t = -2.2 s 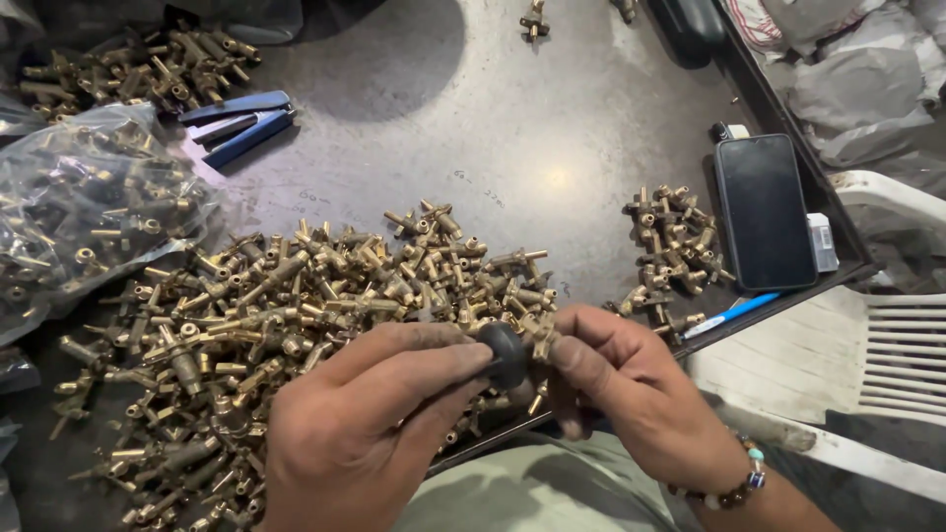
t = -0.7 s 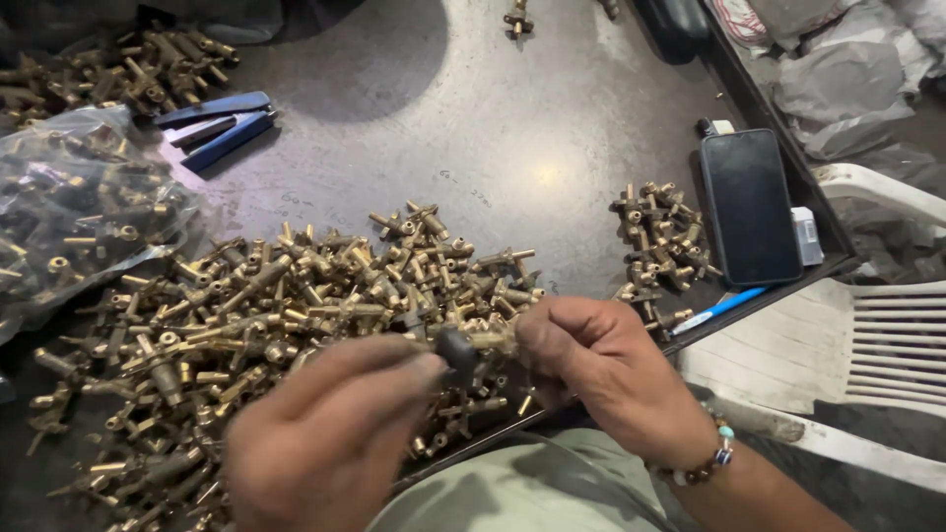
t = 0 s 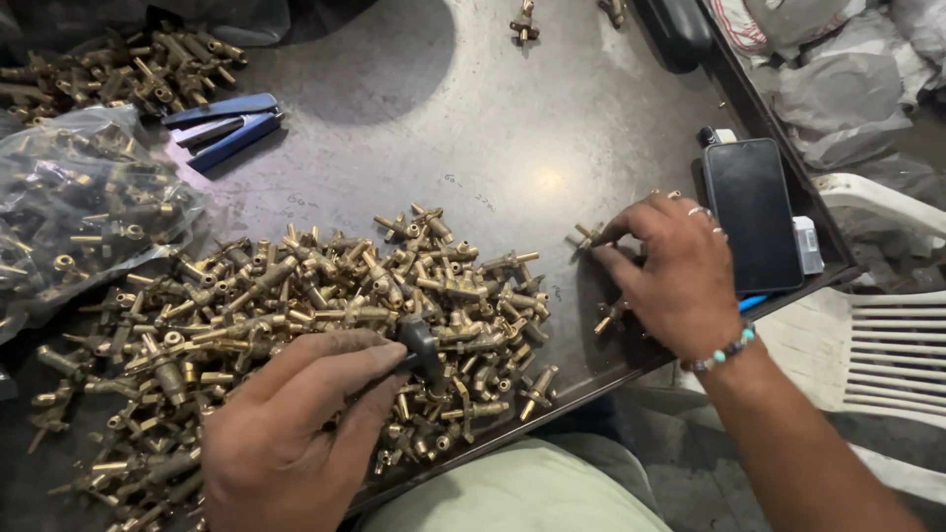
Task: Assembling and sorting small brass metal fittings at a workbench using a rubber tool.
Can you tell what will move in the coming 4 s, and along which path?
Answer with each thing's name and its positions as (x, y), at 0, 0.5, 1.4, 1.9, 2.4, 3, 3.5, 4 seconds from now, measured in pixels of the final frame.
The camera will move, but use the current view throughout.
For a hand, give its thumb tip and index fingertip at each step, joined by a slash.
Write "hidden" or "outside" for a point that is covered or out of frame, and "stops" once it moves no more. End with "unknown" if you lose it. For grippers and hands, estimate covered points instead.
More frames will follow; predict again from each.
black round knob tool: (418, 349) (501, 344) (490, 356) (485, 370) (464, 377) (457, 390) (443, 392) (444, 342)
brass valve fitting: (594, 238) (545, 329) (522, 353) (516, 363) (505, 375) (504, 383) (468, 392) (477, 338)
left hand: (392, 377)/(386, 344) (468, 368)/(466, 337) (462, 380)/(461, 343) (457, 394)/(459, 363) (436, 407)/(439, 375) (424, 421)/(435, 396) (415, 404)/(425, 377) (413, 378)/(409, 348)
right hand: (602, 250)/(620, 236) (580, 306)/(553, 333) (541, 339)/(524, 376) (531, 336)/(510, 383) (521, 373)/(502, 384) (516, 374)/(500, 387) (488, 407)/(482, 367) (504, 344)/(491, 339)

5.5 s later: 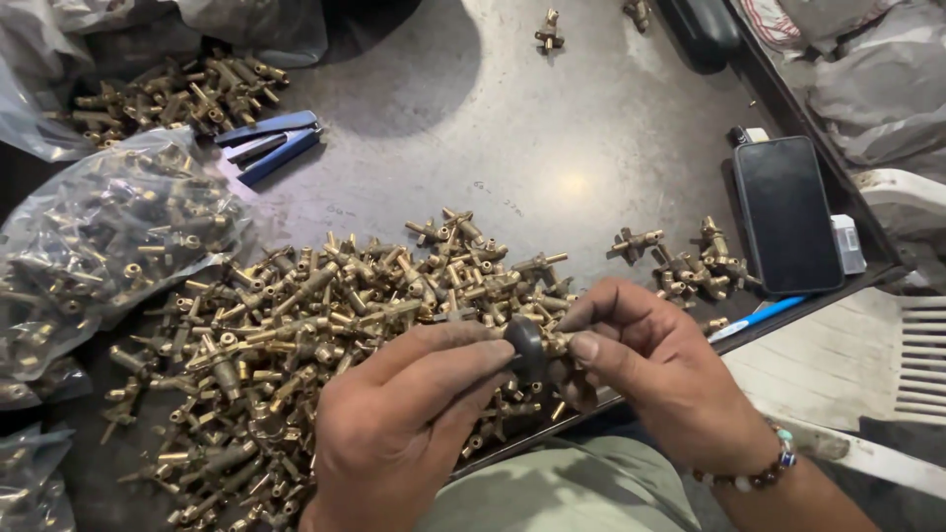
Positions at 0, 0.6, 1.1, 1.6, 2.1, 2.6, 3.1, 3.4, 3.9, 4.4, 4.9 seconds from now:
black round knob tool: (525, 349) (502, 365) (410, 322) (393, 321) (480, 259) (481, 223) (477, 231) (446, 210) (452, 224) (431, 227) (429, 231)
brass valve fitting: (559, 344) (529, 367) hidden hidden hidden hidden hidden hidden hidden hidden hidden
brass valve fitting: (633, 244) (633, 244) (638, 239) (613, 261) (556, 316) (596, 310) (585, 308) (580, 309) stops
left hand: (496, 374)/(496, 345) (480, 391)/(479, 352) (395, 348)/(388, 315) (366, 348)/(356, 319) (471, 320)/(475, 271) (462, 195)/(483, 177) (435, 222)/(487, 229) (428, 204)/(463, 204) (414, 216)/(462, 208) (408, 247)/(421, 231) (405, 234)/(434, 212)
right hand: (583, 342)/(569, 334) (551, 384)/(552, 361) (645, 255)/(636, 213) (633, 281)/(630, 247) (570, 319)/(566, 311) (610, 327)/(625, 305) (592, 327)/(602, 309) (588, 326)/(597, 310) (582, 322)/(591, 308) stops

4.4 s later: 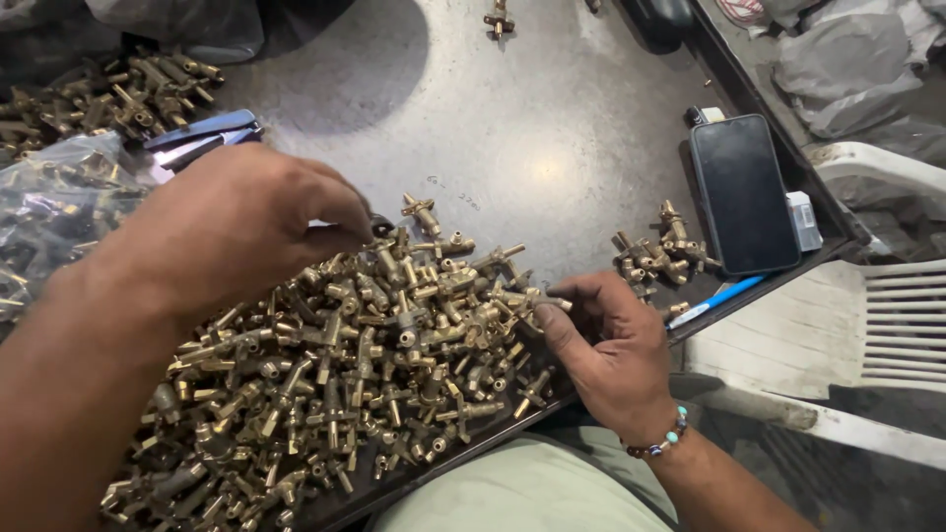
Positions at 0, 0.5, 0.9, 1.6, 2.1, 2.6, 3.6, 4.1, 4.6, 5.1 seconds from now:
black round knob tool: (375, 228) (379, 231) (366, 243) (416, 368) (471, 370) (465, 389) (335, 345) (408, 359) (489, 370) (487, 355)
brass valve fitting: (534, 303) (532, 305) (540, 300) (511, 333) (515, 361) (496, 379) hidden hidden hidden hidden
brass valve fitting: hidden hidden hidden hidden (612, 305) (612, 305) (612, 305) (610, 298) (548, 319) (556, 320)
left hand: (355, 249)/(369, 231) (356, 235)/(385, 210) (341, 249)/(351, 230) (390, 390)/(375, 349) (440, 395)/(440, 363) (440, 411)/(428, 370) (313, 377)/(295, 344) (383, 389)/(377, 357) (464, 397)/(460, 364) (463, 386)/(460, 349)
right hand: (543, 315)/(554, 299) (542, 314)/(552, 299) (549, 311)/(558, 295) (541, 348)/(539, 319) (546, 358)/(530, 345) (517, 388)/(519, 358) (590, 301)/(592, 263) (612, 316)/(609, 281) (574, 325)/(563, 303) (585, 318)/(564, 320)

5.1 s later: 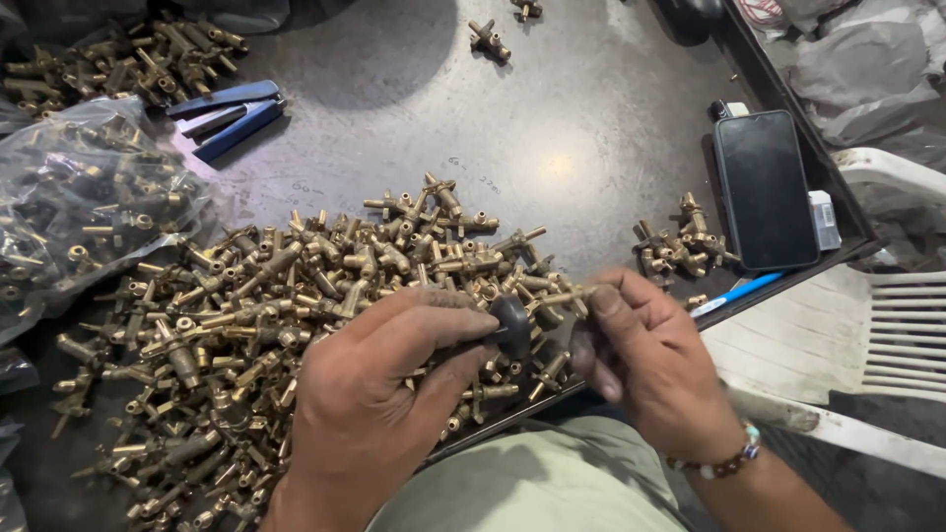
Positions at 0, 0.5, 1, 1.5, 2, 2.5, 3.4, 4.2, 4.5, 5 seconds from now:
black round knob tool: (508, 327) (528, 339) (507, 372) (473, 341) (317, 311) (296, 301) (484, 332) (485, 356) (473, 381) (468, 347)
brass valve fitting: (576, 297) (559, 331) (553, 369) (514, 338) hidden hidden hidden hidden hidden hidden
brass valve fitting: hidden (660, 287) (660, 287) (660, 287) (648, 266) (602, 284) (526, 340) (511, 359) (499, 377) (494, 341)
left hand: (481, 359)/(480, 321) (496, 364)/(498, 332) (483, 384)/(492, 358) (440, 368)/(450, 336) (289, 339)/(285, 299) (276, 326)/(266, 283) (456, 357)/(454, 325) (464, 385)/(461, 349) (443, 377)/(455, 359) (440, 371)/(442, 336)
right hand: (601, 301)/(578, 303) (588, 324)/(561, 330) (560, 383)/(553, 344) (540, 337)/(525, 333) (633, 274)/(666, 252) (598, 299)/(593, 271) (557, 340)/(543, 320) (527, 372)/(530, 346) (518, 392)/(519, 369) (510, 340)/(500, 333)

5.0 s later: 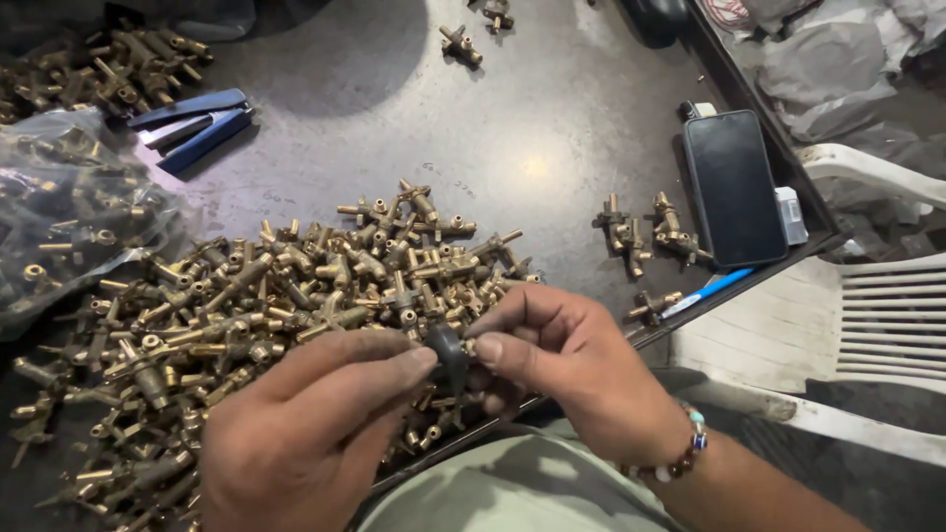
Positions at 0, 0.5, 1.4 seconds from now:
black round knob tool: (446, 358) (368, 313) (506, 339)
brass valve fitting: (612, 220) (619, 222) (541, 328)
left hand: (418, 383)/(419, 348) (350, 345)/(339, 303) (474, 374)/(483, 334)
right hand: (490, 348)/(480, 341) (611, 240)/(638, 224) (570, 321)/(545, 341)

